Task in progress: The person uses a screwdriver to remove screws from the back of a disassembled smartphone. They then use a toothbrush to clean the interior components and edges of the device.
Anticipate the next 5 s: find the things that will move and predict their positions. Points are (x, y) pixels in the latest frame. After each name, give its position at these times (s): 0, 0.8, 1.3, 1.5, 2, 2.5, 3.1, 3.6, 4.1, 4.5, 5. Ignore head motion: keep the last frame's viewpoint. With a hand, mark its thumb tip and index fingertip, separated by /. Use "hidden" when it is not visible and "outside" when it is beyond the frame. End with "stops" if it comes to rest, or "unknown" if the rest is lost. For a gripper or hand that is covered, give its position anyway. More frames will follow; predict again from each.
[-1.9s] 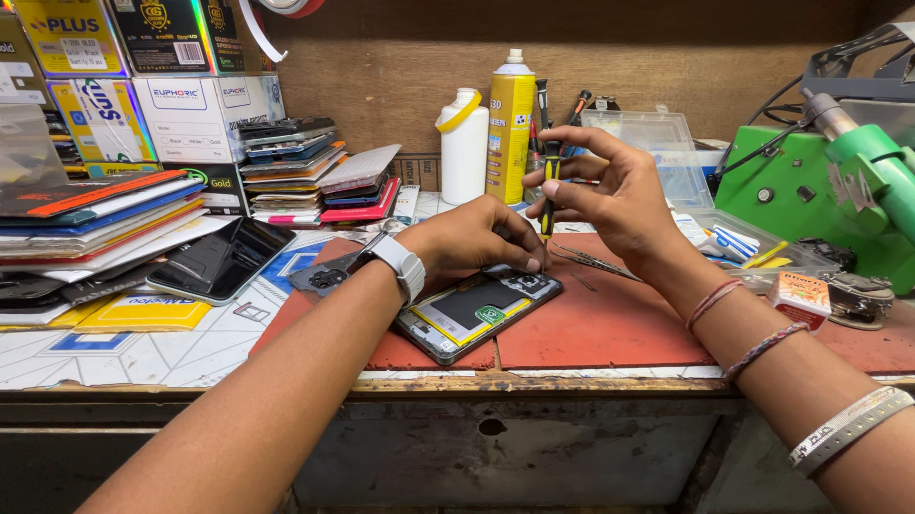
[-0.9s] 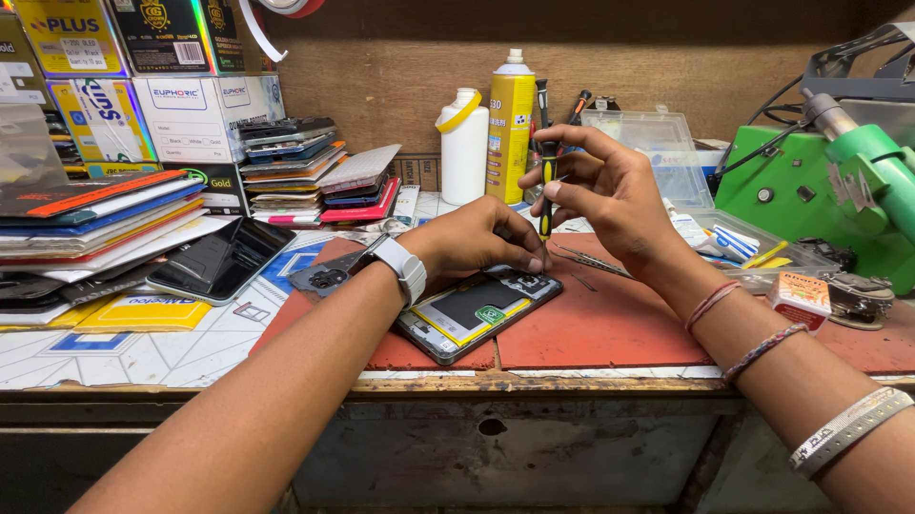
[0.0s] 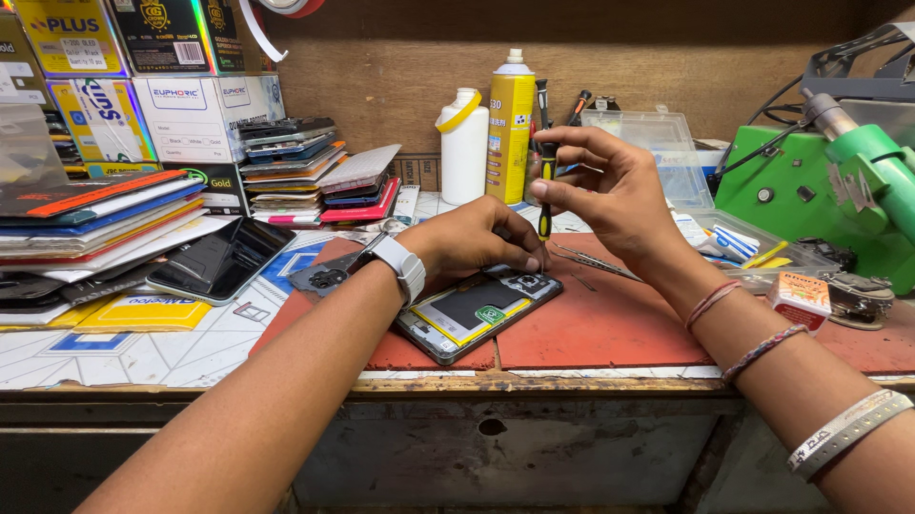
right hand: (538, 189)/(534, 136) (540, 193)/(534, 142) (537, 199)/(531, 141) (537, 197)/(532, 135) (537, 199)/(531, 137) (541, 195)/(532, 136) (544, 196)/(533, 135) (545, 190)/(540, 137) (540, 201)/(532, 137) (551, 198)/(534, 137) (556, 196)/(544, 133)

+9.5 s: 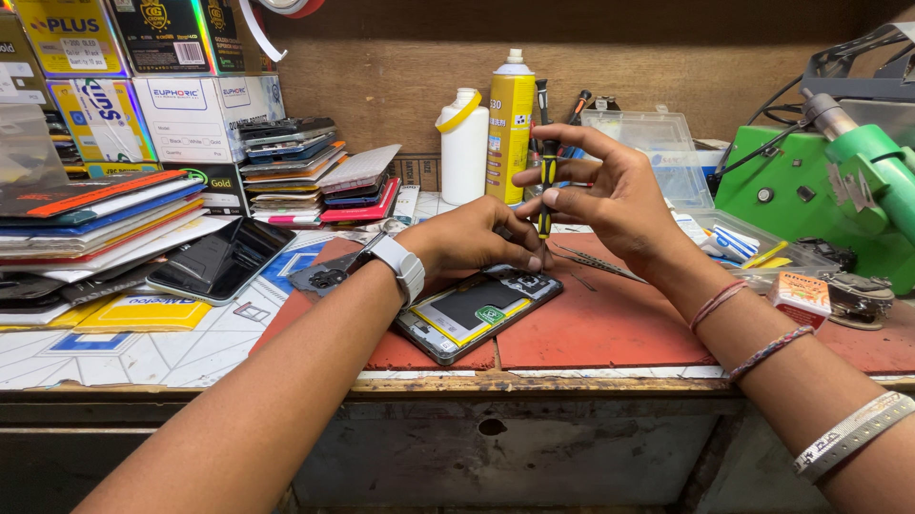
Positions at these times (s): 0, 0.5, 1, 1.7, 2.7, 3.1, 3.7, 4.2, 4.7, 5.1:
yellow and black screwdriver: (546, 196) (557, 186) (581, 170) (574, 173) (544, 192) (541, 193) (541, 197) (539, 197) (525, 198) (534, 197)
left hand: (536, 268)/(545, 264) (537, 268)/(541, 263) (436, 238)/(438, 226) (373, 250)/(387, 239) (498, 258)/(503, 250) (507, 263)/(515, 251) (511, 263)/(517, 253) (511, 264)/(518, 252) (510, 264)/(518, 254) (520, 242)/(529, 243)
right hand: (550, 199)/(535, 134) (561, 184)/(559, 117) (589, 161)/(604, 100) (581, 168)/(589, 107) (545, 191)/(547, 127) (546, 190)/(548, 127) (543, 195)/(541, 130) (538, 196)/(534, 132) (522, 199)/(511, 135) (537, 194)/(530, 134)

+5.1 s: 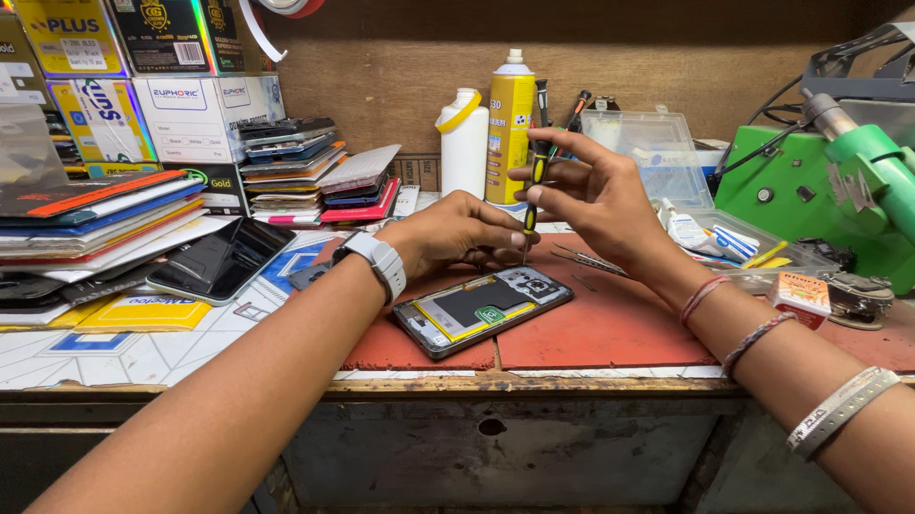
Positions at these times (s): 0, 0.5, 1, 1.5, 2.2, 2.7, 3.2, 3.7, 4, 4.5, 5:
left hand: (519, 242)/(528, 243) (540, 230)/(526, 232) (543, 221)/(519, 219) (538, 224)/(531, 220) (548, 210)/(530, 200) (552, 208)/(531, 198) (541, 211)/(534, 208) (528, 212)/(535, 205) (541, 215)/(528, 211) (534, 218)/(533, 212) (533, 221)/(527, 220)
right hand: (535, 194)/(529, 135) (552, 183)/(522, 135) (559, 188)/(527, 139) (557, 190)/(527, 137) (558, 186)/(529, 132) (559, 186)/(529, 131) (559, 193)/(528, 134) stops

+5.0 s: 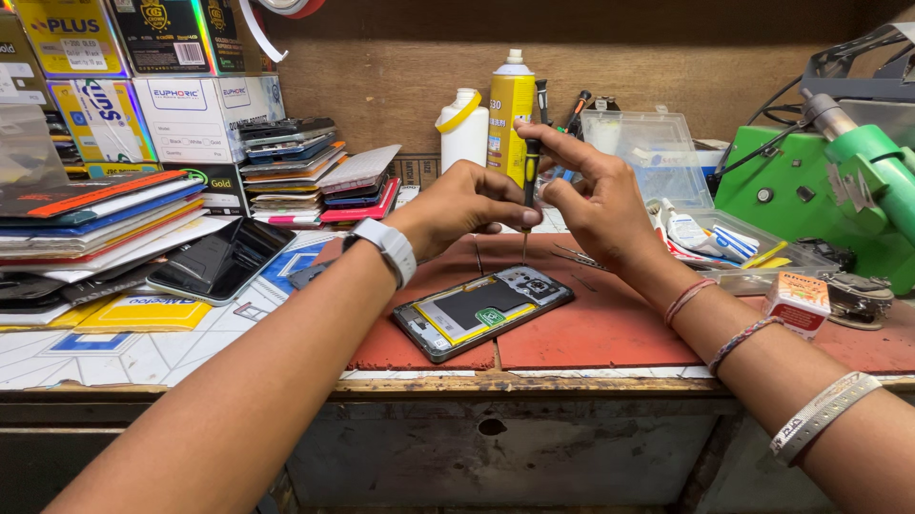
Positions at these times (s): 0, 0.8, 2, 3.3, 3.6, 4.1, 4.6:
yellow and black screwdriver: (529, 194) (532, 192) (560, 166) (533, 191) (517, 200) (513, 201) (505, 200)
left hand: (533, 220)/(527, 218) (495, 236)/(494, 228) (395, 236)/(377, 239) (488, 252)/(505, 251) (475, 254)/(488, 258) stops
right hand: (555, 193)/(527, 130) (529, 198)/(524, 131) (561, 163)/(581, 105) (537, 190)/(546, 130) (521, 200)/(529, 144) (515, 203)/(524, 144) (501, 205)/(511, 143)

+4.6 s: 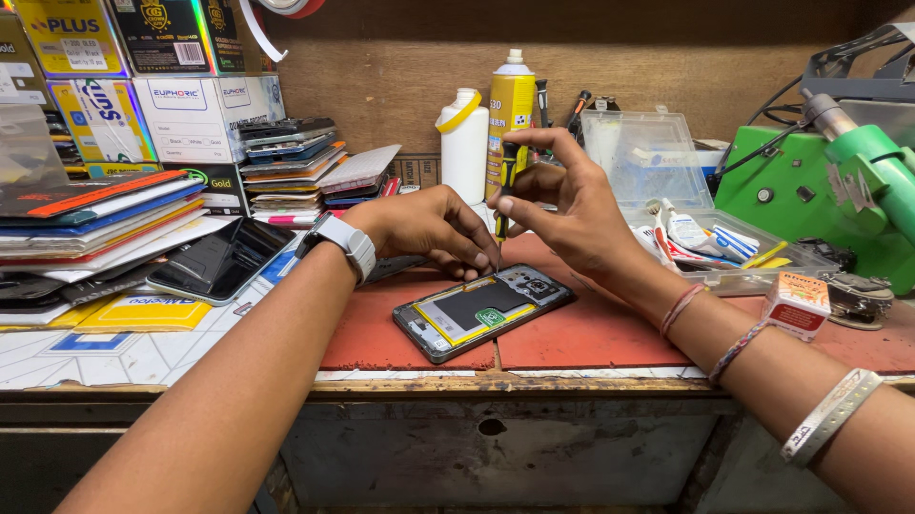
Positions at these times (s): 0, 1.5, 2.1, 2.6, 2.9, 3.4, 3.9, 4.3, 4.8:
right hand: (501, 206)/(511, 144) (479, 209)/(483, 148) (497, 202)/(501, 142) (502, 202)/(500, 145) (502, 202)/(499, 141) (503, 194)/(502, 141) (497, 209)/(494, 146) (493, 207)/(490, 141) (500, 207)/(490, 140)

